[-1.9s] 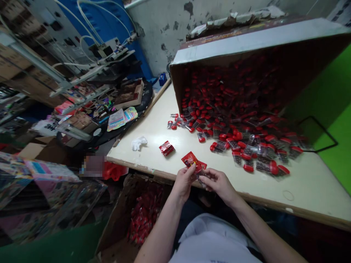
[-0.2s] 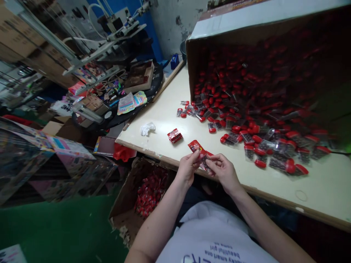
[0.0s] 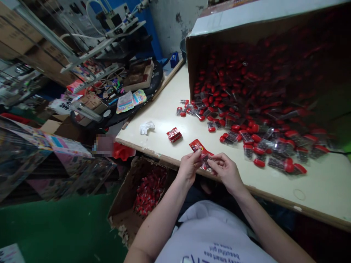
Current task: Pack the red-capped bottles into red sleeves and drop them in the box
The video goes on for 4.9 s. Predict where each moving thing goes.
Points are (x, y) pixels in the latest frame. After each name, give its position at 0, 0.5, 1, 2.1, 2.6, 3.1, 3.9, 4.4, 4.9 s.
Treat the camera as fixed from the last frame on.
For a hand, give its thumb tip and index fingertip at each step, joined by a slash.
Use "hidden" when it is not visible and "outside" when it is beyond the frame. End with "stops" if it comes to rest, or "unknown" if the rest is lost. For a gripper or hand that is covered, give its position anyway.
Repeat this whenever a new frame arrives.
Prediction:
red printed sleeve: (197, 148) (198, 146) (197, 147) (201, 157) (196, 155) hidden hidden hidden hidden
red printed sleeve: hidden hidden hidden hidden hidden (206, 160) (202, 159) (197, 151) (196, 154)
red-capped bottle: hidden hidden hidden hidden hidden (227, 137) (214, 158) (210, 165) (214, 162)
left hand: (201, 149)/(206, 154) (205, 150)/(208, 152) (204, 154)/(207, 154) (205, 162)/(209, 165) (201, 160)/(204, 164) unknown
right hand: (209, 161)/(211, 159) (210, 160)/(212, 158) (207, 160)/(209, 159) (206, 171)/(211, 158) (202, 168)/(206, 157) (228, 138)/(229, 134) (211, 158)/(211, 157) (213, 166)/(211, 163) (216, 162)/(214, 160)

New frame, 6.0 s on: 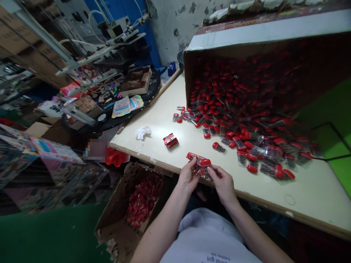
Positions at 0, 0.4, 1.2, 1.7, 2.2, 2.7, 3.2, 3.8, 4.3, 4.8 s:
red printed sleeve: (194, 159) (195, 158) (196, 159) (196, 156) (195, 157) (195, 159) (197, 162) (197, 162) (138, 188) hidden
red-capped bottle: (219, 148) (219, 148) (219, 148) (219, 148) (219, 148) (219, 148) (219, 148) (219, 148) (218, 147) (217, 163)
left hand: (196, 157)/(197, 159) (198, 158)/(199, 160) (204, 163)/(205, 164) (201, 161)/(203, 164) (200, 162)/(203, 164) (198, 162)/(203, 166) (201, 164)/(205, 170) (202, 165)/(205, 172) (140, 184)/(136, 183) (198, 164)/(196, 166)
right hand: (209, 168)/(207, 166) (209, 169)/(207, 166) (206, 171)/(204, 167) (205, 179)/(204, 166) (207, 178)/(205, 168) (206, 177)/(204, 169) (205, 176)/(209, 169) (203, 174)/(206, 167) (218, 149)/(220, 143) (215, 166)/(216, 161)

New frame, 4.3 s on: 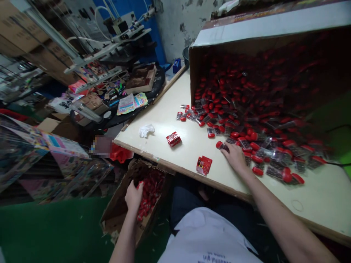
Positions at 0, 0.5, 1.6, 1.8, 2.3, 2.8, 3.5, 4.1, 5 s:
red printed sleeve: (203, 166) (203, 165) (200, 159) (201, 161) (202, 159) (201, 156) (198, 157) (205, 164) (197, 161)
red-capped bottle: (222, 147) (220, 164) (215, 168) (214, 165) (219, 165) (225, 166) (218, 169) (216, 162) (224, 166)
left hand: (143, 180)/(138, 180) (201, 163)/(199, 166) (200, 156)/(197, 160) (202, 160)/(200, 162) (209, 166)/(205, 161) (206, 160)/(204, 161) (203, 158)/(206, 159) (213, 176)/(213, 177) (204, 160)/(202, 161)
right hand: (222, 149)/(224, 143) (218, 166)/(219, 161) (212, 171)/(215, 163) (211, 168)/(214, 161) (216, 168)/(219, 159) (222, 170)/(225, 161) (216, 171)/(218, 163) (217, 165)/(213, 160) (222, 169)/(223, 163)

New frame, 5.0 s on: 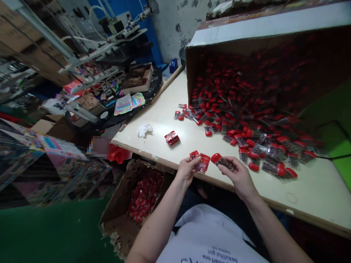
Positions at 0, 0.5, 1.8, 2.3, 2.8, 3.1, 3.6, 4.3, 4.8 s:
red printed sleeve: (196, 159) (197, 158) (196, 156) (197, 154) (191, 154) (175, 161) (148, 175) (161, 170) (179, 167)
red-capped bottle: (222, 161) (218, 167) (211, 167) (210, 165) (204, 166) (188, 172) (158, 182) (168, 177) (184, 173)
left hand: (202, 157)/(201, 158) (199, 154)/(200, 156) (205, 160)/(205, 160) (205, 160)/(206, 160) (199, 160)/(201, 160) (180, 164)/(183, 164) (148, 179)/(155, 176) (158, 171)/(166, 172) (177, 169)/(186, 171)
right hand: (219, 165)/(220, 159) (214, 170)/(216, 163) (208, 171)/(209, 162) (208, 169)/(210, 163) (201, 169)/(204, 164) (188, 179)/(190, 166) (161, 188)/(162, 174) (172, 184)/(174, 166) (186, 176)/(186, 160)

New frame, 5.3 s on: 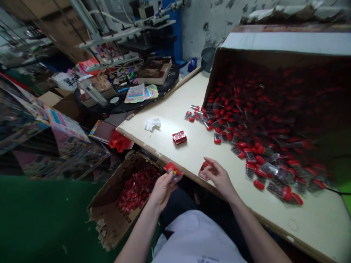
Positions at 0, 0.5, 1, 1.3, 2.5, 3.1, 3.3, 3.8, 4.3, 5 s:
red printed sleeve: (206, 169) (206, 169) (208, 169) (206, 169) (213, 168) (207, 168) (200, 162) (203, 162) (203, 160) (207, 161)
red-capped bottle: (218, 138) (216, 140) (231, 176) (215, 169) (221, 176) (221, 173) (220, 178) (220, 173) (220, 172) (216, 173)
left hand: (173, 172)/(178, 174) (147, 175)/(146, 171) (204, 168)/(202, 170) (203, 168)/(203, 169) (216, 173)/(209, 172) (211, 171)/(211, 171) (205, 159)/(204, 160) (208, 159)/(208, 162) (206, 157)/(208, 159) (213, 161)/(214, 163)
right hand: (205, 170)/(205, 158) (216, 141)/(212, 140) (233, 173)/(232, 172) (218, 165)/(215, 162) (225, 177)/(222, 174) (224, 175)/(222, 170) (223, 182)/(222, 175) (219, 176)/(222, 169) (221, 175)/(222, 168) (218, 178)/(219, 170)

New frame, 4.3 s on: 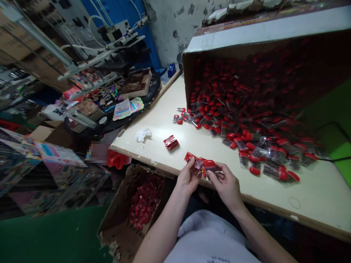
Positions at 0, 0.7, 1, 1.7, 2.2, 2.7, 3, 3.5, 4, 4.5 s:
red printed sleeve: (192, 161) (195, 161) (194, 160) (198, 156) (199, 158) (200, 160) (202, 164) (202, 165) (137, 190) hidden
red-capped bottle: hidden hidden hidden hidden hidden hidden hidden hidden (262, 154) (240, 171)
left hand: (194, 157)/(197, 158) (201, 160)/(203, 161) (202, 162)/(205, 162) (205, 163)/(207, 162) (206, 165)/(207, 167) (205, 163)/(210, 166) (209, 168)/(212, 170) (209, 170)/(211, 171) (148, 181)/(143, 177) (201, 166)/(199, 168)
right hand: (209, 171)/(211, 164) (208, 175)/(208, 167) (208, 172)/(208, 166) (207, 171)/(210, 169) (207, 170)/(211, 168) (210, 179)/(211, 164) (210, 178)/(210, 163) (208, 177)/(208, 163) (254, 155)/(266, 151) (235, 170)/(234, 164)

